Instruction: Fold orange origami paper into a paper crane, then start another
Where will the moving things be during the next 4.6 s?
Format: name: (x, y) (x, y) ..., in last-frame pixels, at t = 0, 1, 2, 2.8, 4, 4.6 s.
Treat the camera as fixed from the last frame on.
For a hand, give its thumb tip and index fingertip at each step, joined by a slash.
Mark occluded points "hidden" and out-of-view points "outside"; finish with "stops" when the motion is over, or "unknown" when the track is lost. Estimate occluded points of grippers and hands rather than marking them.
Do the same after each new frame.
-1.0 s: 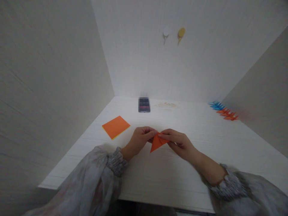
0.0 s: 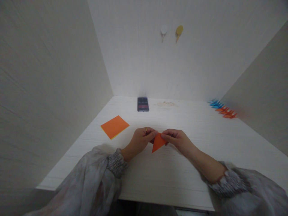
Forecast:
right hand: (161, 136)/(160, 138) (161, 136)/(161, 139) (162, 136)/(162, 141) (166, 132)/(164, 135) (168, 130)/(166, 135) (162, 136)/(161, 140)

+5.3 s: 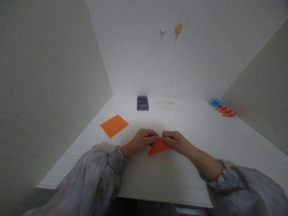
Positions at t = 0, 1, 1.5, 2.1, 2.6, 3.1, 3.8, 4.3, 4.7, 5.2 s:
folded orange origami paper: (159, 146) (155, 138) (159, 142) (163, 142) (161, 140) (158, 132) (162, 130) (160, 132) stops
left hand: (160, 138)/(160, 141) (155, 130)/(155, 133) (158, 135)/(159, 137) (157, 130)/(157, 134) (157, 132)/(156, 135) (154, 127)/(154, 130) (158, 132)/(159, 130) (160, 132)/(158, 129) stops
right hand: (162, 139)/(167, 145) (163, 132)/(163, 137) (163, 136)/(164, 140) (167, 134)/(169, 138) (168, 131)/(168, 136) (171, 124)/(169, 128) (160, 133)/(157, 133) (158, 137)/(156, 132) stops

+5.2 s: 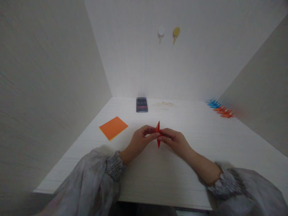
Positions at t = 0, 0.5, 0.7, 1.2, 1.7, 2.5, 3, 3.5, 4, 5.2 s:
folded orange origami paper: (158, 134) (161, 134) (161, 136) (165, 134) (164, 136) (163, 138) (161, 141) (160, 141) (159, 141) (158, 139)
left hand: (158, 134)/(156, 131) (158, 135)/(156, 130) (157, 138)/(161, 129) (164, 143)/(166, 132) (159, 130)/(158, 131) (159, 132)/(155, 127) (159, 133)/(155, 128) (158, 132)/(154, 127) (157, 132)/(150, 126) (156, 130)/(150, 126)
right hand: (159, 138)/(155, 133) (162, 136)/(157, 130) (164, 136)/(158, 130) (167, 135)/(161, 130) (164, 136)/(159, 128) (164, 136)/(160, 132) (161, 132)/(159, 134) (161, 134)/(160, 136) (162, 134)/(163, 138) (162, 132)/(162, 137)

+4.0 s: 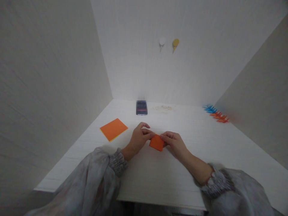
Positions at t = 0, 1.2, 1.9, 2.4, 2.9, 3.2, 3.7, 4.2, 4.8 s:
folded orange origami paper: (157, 143) (156, 141) (156, 136) (156, 136) (158, 148) (161, 145) (160, 145) (159, 145) (155, 142)
left hand: (155, 134)/(149, 128) (155, 132)/(149, 128) (155, 134)/(149, 128) (155, 135)/(149, 128) (160, 145)/(154, 135) (160, 142)/(154, 134) (160, 142)/(154, 135) (157, 141)/(150, 135) (151, 141)/(156, 136)
right hand: (160, 136)/(161, 140) (160, 134)/(160, 139) (156, 139)/(155, 141) (156, 142)/(156, 142) (156, 139)/(157, 141) (160, 136)/(161, 138) (159, 136)/(161, 138) (158, 134)/(159, 139) (157, 136)/(154, 138)

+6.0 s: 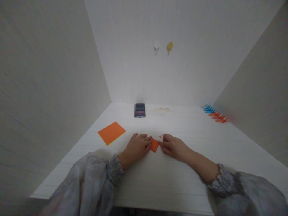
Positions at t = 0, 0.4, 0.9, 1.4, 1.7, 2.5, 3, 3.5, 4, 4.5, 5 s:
left hand: (151, 145)/(155, 141) (152, 145)/(155, 142) (151, 144)/(153, 140) (150, 144)/(151, 138) (151, 144)/(151, 140) (150, 152)/(147, 145) (148, 151)/(145, 149) (153, 146)/(151, 144) (152, 146)/(149, 145) (152, 145)/(149, 145) (150, 149)/(154, 143)
right hand: (162, 147)/(159, 147) (161, 142)/(161, 146) (153, 142)/(149, 140) (153, 142)/(149, 139) (153, 142)/(150, 140) (153, 142)/(151, 140) (153, 142)/(150, 139) (154, 143)/(151, 140) (156, 145)/(152, 142) (160, 149)/(157, 146) (158, 150)/(153, 146)

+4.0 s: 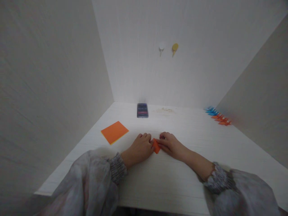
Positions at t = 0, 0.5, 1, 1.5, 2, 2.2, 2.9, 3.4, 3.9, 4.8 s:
left hand: (156, 147)/(152, 145) (156, 146)/(152, 145) (153, 150)/(157, 144) (154, 152)/(157, 147) (154, 150)/(156, 149) (154, 147)/(156, 148) (154, 144)/(155, 146) (156, 147)/(154, 147) (156, 148)/(155, 149) (156, 149)/(154, 150)
right hand: (160, 145)/(156, 142) (163, 149)/(160, 147) (162, 151)/(157, 147) (163, 152)/(157, 150) (162, 152)/(157, 150) (162, 152)/(157, 149) (158, 150)/(158, 150) (161, 149)/(160, 150) (162, 149)/(162, 151) (166, 149)/(164, 152)

